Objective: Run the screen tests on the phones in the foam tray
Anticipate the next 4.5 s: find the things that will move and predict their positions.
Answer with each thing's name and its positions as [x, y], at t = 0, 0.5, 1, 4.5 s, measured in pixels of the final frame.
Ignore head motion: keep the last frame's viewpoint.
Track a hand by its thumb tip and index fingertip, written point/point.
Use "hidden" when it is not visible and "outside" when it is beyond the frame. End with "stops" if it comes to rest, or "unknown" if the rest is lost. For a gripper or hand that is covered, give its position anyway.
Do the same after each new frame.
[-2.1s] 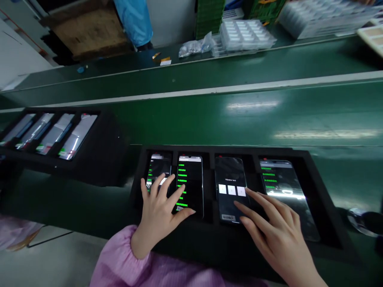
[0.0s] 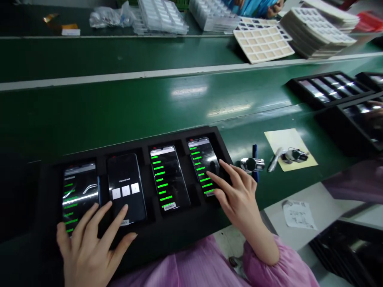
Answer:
left hand: [129, 226]/[125, 208] [132, 225]/[126, 207] [84, 236]/[38, 216] [104, 261]/[104, 259]
right hand: [220, 189]/[211, 176] [177, 205]/[173, 190] [145, 225]/[141, 210] [214, 213]/[218, 211]

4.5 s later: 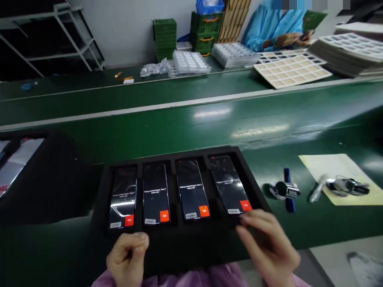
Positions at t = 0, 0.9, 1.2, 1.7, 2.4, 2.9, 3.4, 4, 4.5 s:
left hand: [139, 243]/[136, 246] [123, 264]/[128, 255] [139, 245]/[135, 222] [146, 242]/[139, 216] [154, 249]/[149, 221] [103, 247]/[100, 229] [113, 186]/[115, 173] [121, 192]/[122, 179] [119, 190]/[118, 179]
right hand: [234, 228]/[237, 223] [259, 226]/[239, 211] [247, 221]/[232, 208] [192, 238]/[187, 217] [207, 216]/[195, 202] [210, 219]/[195, 206] [226, 170]/[225, 160] [216, 178]/[212, 172] [221, 179]/[214, 165]

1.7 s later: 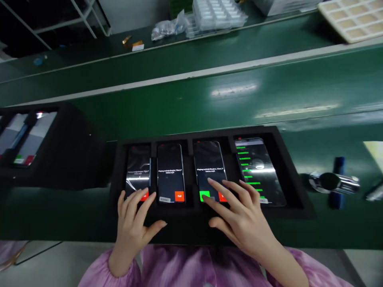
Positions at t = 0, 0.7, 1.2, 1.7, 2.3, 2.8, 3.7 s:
left hand: [162, 218]/[154, 194] [170, 226]/[164, 200] [123, 217]/[119, 201] [128, 164]/[129, 152] [136, 170]/[137, 158] [134, 168]/[132, 158] [153, 170]/[154, 158]
right hand: [212, 223]/[206, 201] [231, 203]/[218, 188] [233, 207]/[219, 192] [259, 154]/[255, 142] [245, 162]/[239, 155] [249, 164]/[244, 147] [204, 161]/[200, 155]

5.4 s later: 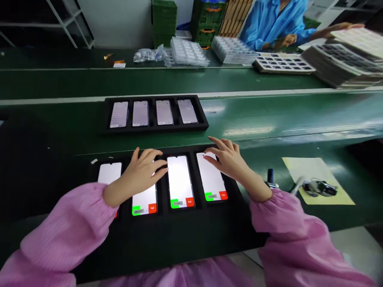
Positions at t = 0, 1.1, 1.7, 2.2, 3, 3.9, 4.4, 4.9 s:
clear screen film with barcode label: [211, 176] [220, 189] [217, 189] [211, 161] [213, 183] stops
clear screen film with barcode label: [180, 182] [180, 182] [180, 182] [180, 182] [171, 239] [183, 154] [180, 169] [177, 180]
clear screen film with barcode label: [144, 191] [144, 191] [144, 191] [144, 191] [144, 191] [144, 191] [140, 190] [130, 245]
left hand: [162, 168]/[163, 165] [205, 186]/[208, 190] [179, 163]/[183, 161] [171, 162]/[165, 161] [147, 246]/[163, 251] [131, 167]/[130, 168] [134, 185]/[134, 187] [104, 257]/[109, 262]
right hand: [205, 156]/[205, 154] [237, 214]/[229, 216] [228, 184]/[225, 189] [226, 158]/[227, 158] [217, 229]/[204, 233] [190, 148]/[195, 148] [188, 167]/[195, 167] [187, 205]/[177, 192]

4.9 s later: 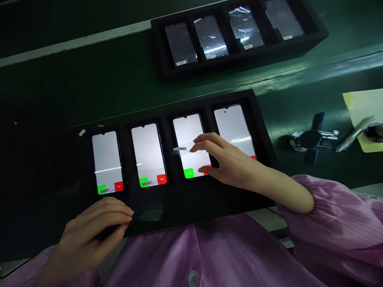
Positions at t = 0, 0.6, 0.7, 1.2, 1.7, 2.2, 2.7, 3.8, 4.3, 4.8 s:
clear screen film with barcode label: [150, 203] [139, 203] [131, 194] [143, 141] [144, 127] [143, 149] [152, 155] stops
clear screen film with barcode label: [107, 163] [107, 163] [107, 163] [107, 163] [107, 163] [104, 163] [102, 204] [101, 120] [98, 134] [106, 143]
left hand: [125, 216]/[131, 221] [97, 212]/[108, 213] [93, 195]/[101, 197] [100, 140]/[104, 139] [102, 141]/[106, 142] [100, 148]/[105, 151] [72, 215]/[83, 213] [65, 157]/[80, 144] [110, 162]/[86, 143] [91, 157]/[86, 143]
right hand: [203, 163]/[190, 152] [171, 208]/[165, 207] [166, 206]/[161, 206] [150, 137]/[149, 142] [144, 121]/[153, 120] [149, 155]/[150, 155] unknown

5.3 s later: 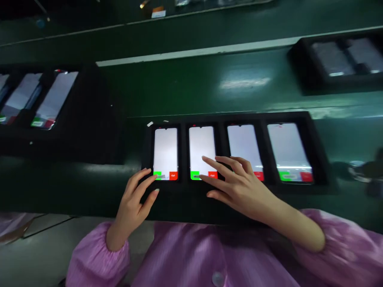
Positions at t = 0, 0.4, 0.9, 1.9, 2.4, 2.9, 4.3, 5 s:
left hand: [153, 190]/[157, 177] [170, 192]/[175, 177] [188, 171]/[179, 152] [198, 150]/[191, 132] [171, 148]/[160, 134] [168, 157]/[157, 141] [189, 173]/[187, 154] [161, 190]/[157, 171]
right hand: [213, 189]/[207, 180] [291, 194]/[275, 181] [290, 159]/[285, 148] [276, 143]/[266, 138] [279, 149]/[270, 144] [287, 160]/[276, 153] [254, 171]/[250, 152] [300, 193]/[290, 177]

